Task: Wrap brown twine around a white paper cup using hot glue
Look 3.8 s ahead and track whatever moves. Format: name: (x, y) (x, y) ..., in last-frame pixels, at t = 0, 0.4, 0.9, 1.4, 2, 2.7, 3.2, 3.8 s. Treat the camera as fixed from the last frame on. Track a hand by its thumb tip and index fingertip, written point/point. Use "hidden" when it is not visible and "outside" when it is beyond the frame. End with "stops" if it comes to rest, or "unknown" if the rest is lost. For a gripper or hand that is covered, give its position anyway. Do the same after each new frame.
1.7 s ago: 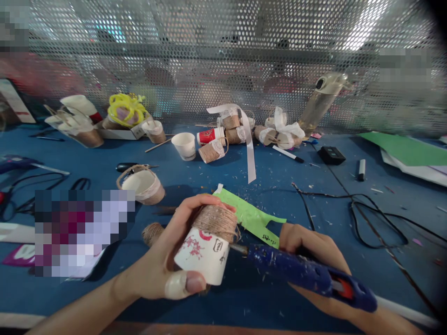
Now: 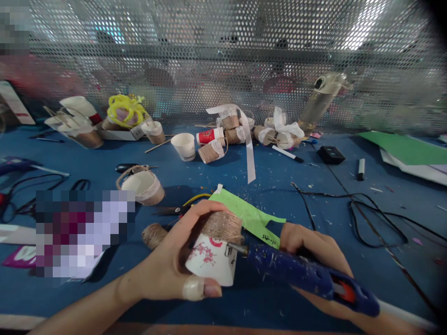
white paper cup wrapped with twine: (216, 248) (213, 244) (217, 248) (208, 242) (210, 241) (210, 242) (215, 245) (215, 247)
left hand: (214, 302)/(221, 210) (210, 292)/(218, 206) (219, 300)/(223, 211) (190, 290)/(211, 201) (197, 290)/(214, 202) (196, 294)/(213, 202) (219, 302)/(223, 208) (221, 300)/(224, 209)

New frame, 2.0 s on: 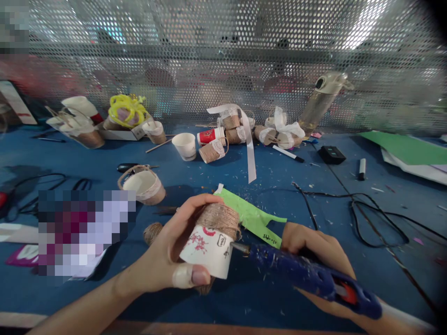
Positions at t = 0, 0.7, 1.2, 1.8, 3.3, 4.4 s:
white paper cup wrapped with twine: (211, 240) (211, 241) (216, 244) (216, 246) (212, 243) (218, 254)
blue hot glue gun: (309, 276) (311, 277) (307, 275) (307, 275) (312, 278) (253, 223)
left hand: (199, 289)/(215, 202) (198, 293)/(214, 202) (221, 300)/(225, 208) (222, 299)/(225, 209) (198, 290)/(214, 202) (231, 311)/(230, 215)
right hand: (283, 267)/(300, 267) (287, 268)/(299, 266) (289, 271)/(299, 267) (288, 270)/(298, 266) (286, 266)/(300, 267) (274, 239)/(257, 226)

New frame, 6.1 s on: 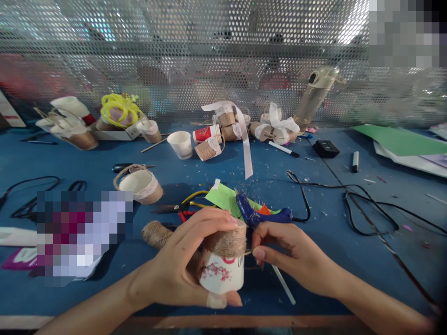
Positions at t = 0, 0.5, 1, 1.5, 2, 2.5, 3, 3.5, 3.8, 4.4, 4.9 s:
white paper cup wrapped with twine: (223, 257) (225, 262) (228, 266) (227, 265) (227, 264) (225, 263) (229, 268) (227, 271) (223, 267) (215, 256) (227, 260)
left hand: (232, 309)/(235, 228) (232, 312)/(232, 234) (236, 327)/(232, 236) (239, 331)/(234, 237) (234, 330)/(234, 228) outside/(233, 227) (233, 332)/(242, 236) outside/(243, 240) outside/(233, 231) (208, 332)/(220, 214) (232, 322)/(236, 226)
right hand: (251, 252)/(255, 256) (250, 254)/(254, 259) (248, 258)/(254, 261) (248, 254)/(254, 258) (248, 253)/(253, 257) (251, 256)/(253, 259) (252, 260)/(254, 254) (255, 261)/(261, 260) (270, 238)/(274, 243) (301, 216)/(309, 220) (264, 251)/(255, 250)

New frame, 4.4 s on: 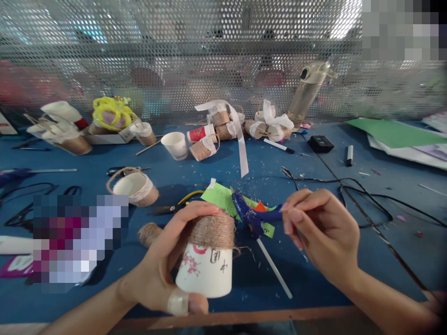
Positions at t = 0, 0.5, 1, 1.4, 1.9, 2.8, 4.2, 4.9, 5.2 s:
white paper cup wrapped with twine: (208, 255) (221, 259) (223, 266) (224, 266) (225, 266) (221, 265) (213, 264) (209, 263) (211, 256)
left hand: (201, 330)/(213, 214) (227, 319)/(229, 225) (231, 327)/(238, 233) (233, 326)/(242, 235) (232, 329)/(242, 237) outside/(229, 229) outside/(217, 218) outside/(213, 214) (203, 333)/(216, 212)
right hand: (293, 211)/(301, 216) (258, 248)/(249, 247) (253, 254)/(248, 257) (255, 252)/(249, 257) (258, 249)/(252, 257) (256, 253)/(250, 251) (263, 242)/(256, 244) (259, 260)/(258, 270) (267, 264)/(260, 277)

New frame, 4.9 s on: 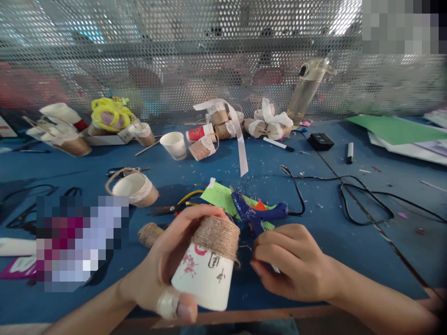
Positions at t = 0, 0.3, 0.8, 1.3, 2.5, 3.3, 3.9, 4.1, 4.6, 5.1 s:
white paper cup wrapped with twine: (207, 262) (210, 256) (209, 252) stops
left hand: outside/(212, 213) (202, 332)/(215, 212) (204, 317)/(213, 210) (203, 310)/(211, 207) (201, 311)/(210, 207) (197, 307)/(209, 206) (202, 309)/(211, 207) stops
right hand: (258, 259)/(257, 269) (267, 262)/(259, 276) (259, 259)/(256, 256) (265, 253)/(254, 251) (263, 257)/(245, 249) (272, 265)/(248, 259) (273, 263)/(248, 261) (274, 262)/(251, 265) (270, 264)/(249, 262) (269, 271)/(247, 263)

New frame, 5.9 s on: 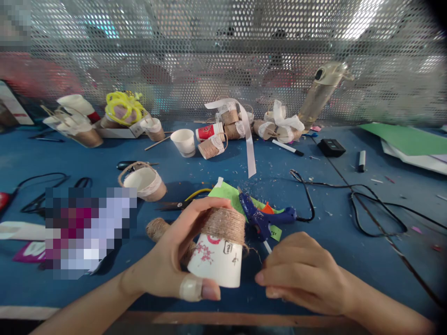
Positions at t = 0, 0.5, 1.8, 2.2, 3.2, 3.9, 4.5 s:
white paper cup wrapped with twine: (219, 248) (220, 246) (221, 248) (224, 239) (224, 227) stops
blue hot glue gun: (260, 217) (260, 217) (261, 221) (264, 226) (313, 250) (317, 263) (317, 265)
left hand: (215, 315)/(224, 206) (217, 310)/(223, 206) (179, 265)/(218, 200) (200, 255)/(219, 202) (212, 266)/(213, 205) (218, 268)/(213, 207) (221, 262)/(213, 212)
right hand: (273, 298)/(262, 286) (275, 272)/(260, 268) (282, 227)/(265, 214) (287, 232)/(269, 222) (288, 246)/(303, 252) (292, 254)/(311, 258) (293, 251)/(313, 255)

